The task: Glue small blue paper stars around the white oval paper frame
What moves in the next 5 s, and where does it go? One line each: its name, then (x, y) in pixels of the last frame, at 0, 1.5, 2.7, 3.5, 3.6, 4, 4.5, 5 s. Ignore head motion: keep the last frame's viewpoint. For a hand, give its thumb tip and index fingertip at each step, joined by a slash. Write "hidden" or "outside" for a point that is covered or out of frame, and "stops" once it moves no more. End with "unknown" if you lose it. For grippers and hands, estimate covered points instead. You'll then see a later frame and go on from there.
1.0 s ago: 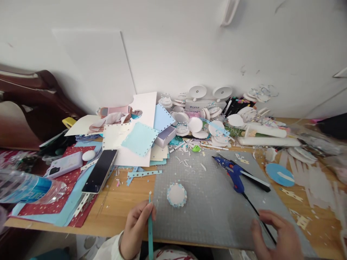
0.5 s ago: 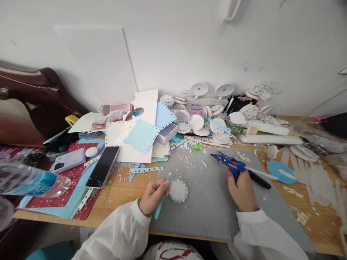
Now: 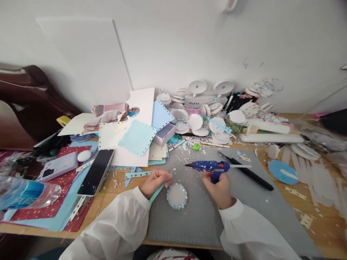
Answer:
teal tweezers: (159, 190) (162, 189) (161, 192) (161, 188) (161, 189) (162, 190) (177, 194) (191, 210)
blue hot glue gun: (213, 168) (208, 173) (234, 174) (233, 174) (239, 172) stops
left hand: (173, 174)/(166, 188) (177, 177)/(167, 191) (172, 175)/(171, 188) (169, 172)/(170, 185) (169, 172)/(170, 185) (170, 173)/(170, 186) (177, 171)/(184, 183) (185, 181)/(176, 198)
right hand: (206, 173)/(210, 179) (203, 178)/(204, 173) (231, 178)/(237, 175) (238, 185)/(239, 179) (243, 183)/(244, 178) (239, 187)/(243, 181) (209, 208)/(208, 200) (187, 194)/(181, 199)

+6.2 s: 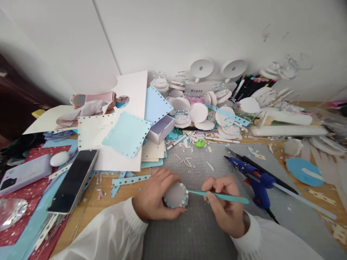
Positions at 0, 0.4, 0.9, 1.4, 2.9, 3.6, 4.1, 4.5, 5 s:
teal tweezers: (221, 196) (219, 200) (220, 203) (220, 197) (210, 188) (211, 189) (212, 184) (221, 177) (294, 179)
white oval paper frame with stars: (176, 196) (176, 197) (177, 196) (177, 198) (179, 204) (177, 201) (177, 203) (180, 206) (180, 207)
left hand: (184, 211)/(183, 185) (185, 212)/(183, 185) (186, 214)/(183, 186) (187, 215)/(183, 187) (185, 217)/(185, 189) (186, 218)/(185, 190) (184, 219)/(184, 192) (187, 234)/(188, 193) (186, 241)/(188, 197)
right hand: (210, 190)/(217, 195) (207, 192)/(213, 196) (207, 196)/(214, 200) (208, 191)/(216, 194) (203, 187)/(204, 186) (201, 187)/(204, 185) (205, 180)/(208, 180) (216, 173)/(219, 177) (261, 165)/(273, 159)

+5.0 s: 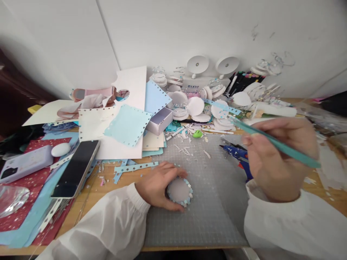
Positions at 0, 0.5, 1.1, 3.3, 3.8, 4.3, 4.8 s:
teal tweezers: (274, 143) (208, 154) (206, 160) (220, 159) (219, 159) (217, 157) (216, 156)
light aqua star-punched sheet: (127, 125) (127, 125) (127, 125) (127, 125) (127, 125) (127, 125) (139, 135)
left hand: (185, 216)/(187, 179) (185, 205)/(190, 177) (161, 152)/(153, 166) unknown
right hand: (249, 136)/(258, 130) (198, 154)/(201, 153) (196, 160)/(204, 157) (208, 152)/(214, 153) (206, 152)/(213, 153) (206, 152)/(212, 153) (205, 152)/(209, 152)

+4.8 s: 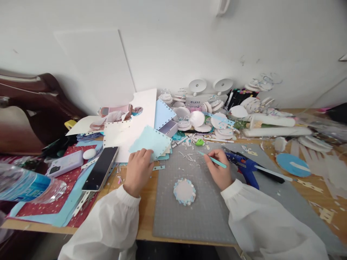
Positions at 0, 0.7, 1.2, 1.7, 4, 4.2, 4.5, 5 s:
teal tweezers: (215, 160) (210, 161) hidden hidden (201, 157) stops
blue hot glue gun: (245, 165) (245, 165) (245, 165) (245, 165) (245, 165) (248, 166) (297, 162) (287, 164)
cream sheet with star-punched edges: (112, 134) (112, 134) (112, 134) (112, 134) (112, 134) (112, 134) (112, 134) (199, 220)
white foam board with round cutout: (142, 119) (143, 116) (137, 110) (135, 109) (143, 118) stops
light aqua star-punched sheet: (150, 142) (136, 135) (134, 130) (131, 128) (138, 138) stops
left hand: (153, 158)/(154, 154) (151, 157)/(147, 142) (140, 151)/(137, 137) (134, 152)/(130, 137) unknown
right hand: (205, 156)/(209, 157) (204, 158)/(206, 158) (193, 157)/(190, 152) (138, 142)/(139, 142) (246, 186)/(258, 176) (250, 178)/(253, 171) (296, 178)/(303, 174) (296, 180)/(308, 185)

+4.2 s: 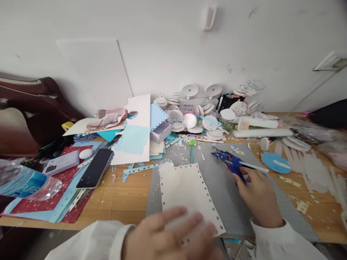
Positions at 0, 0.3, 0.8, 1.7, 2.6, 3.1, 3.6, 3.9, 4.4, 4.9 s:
blue hot glue gun: (233, 163) (275, 158) (268, 161) stops
cream sheet with star-punched edges: (187, 198) (187, 198) (188, 213) (179, 202) (176, 195) (182, 215) (179, 215) (184, 218) (170, 213) (157, 208)
black utility knife: (247, 165) (247, 165) (247, 165) (247, 165) (247, 165) (247, 165) (247, 165) (247, 165) (234, 161) (229, 174)
left hand: (180, 241)/(195, 231) (163, 185)/(159, 171) (164, 190)/(165, 187) (169, 177)/(173, 175) (166, 178)/(173, 175) (186, 201)/(185, 178) (169, 202)/(168, 181) (193, 207)/(188, 182) (171, 210)/(179, 182) (174, 214)/(181, 188)
right hand: (234, 173)/(238, 168) (273, 172)/(279, 169) (274, 175)/(284, 178) (186, 174)/(183, 176) (191, 179)/(180, 177) (190, 190)/(183, 179) (194, 195)/(187, 181) (194, 197)/(187, 182) (229, 163)/(229, 155) (230, 180)/(224, 166)

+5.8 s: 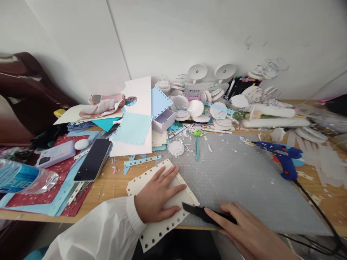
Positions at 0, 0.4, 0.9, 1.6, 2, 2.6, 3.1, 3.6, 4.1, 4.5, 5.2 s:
cream sheet with star-punched edges: (162, 204) (162, 204) (162, 205) (163, 206) (163, 205) (163, 205) (161, 205) (161, 210) (159, 203) (159, 203) (174, 206)
black utility knife: (209, 215) (212, 209) (217, 207) (209, 199) (207, 187) (195, 168) (204, 169) (234, 173) (244, 162) (249, 162) (260, 164)
small green paper punch: (197, 133) (197, 133) (197, 133) (197, 133) (197, 133) (197, 133) (197, 133) (197, 133) (197, 133) (197, 133) (196, 149)
cream star-punched paper strip: hidden hidden hidden hidden hidden hidden (185, 192) (200, 166) (151, 151) (135, 155) (135, 155)
right hand: (228, 227)/(208, 209) (231, 224)/(211, 205) (229, 218)/(212, 200) (222, 206)/(203, 194) (215, 193)/(198, 183) (200, 172)/(185, 164) (209, 176)/(195, 164) (238, 181)/(228, 166) (251, 168)/(239, 157) (203, 137)/(197, 131) (196, 147)/(191, 149)

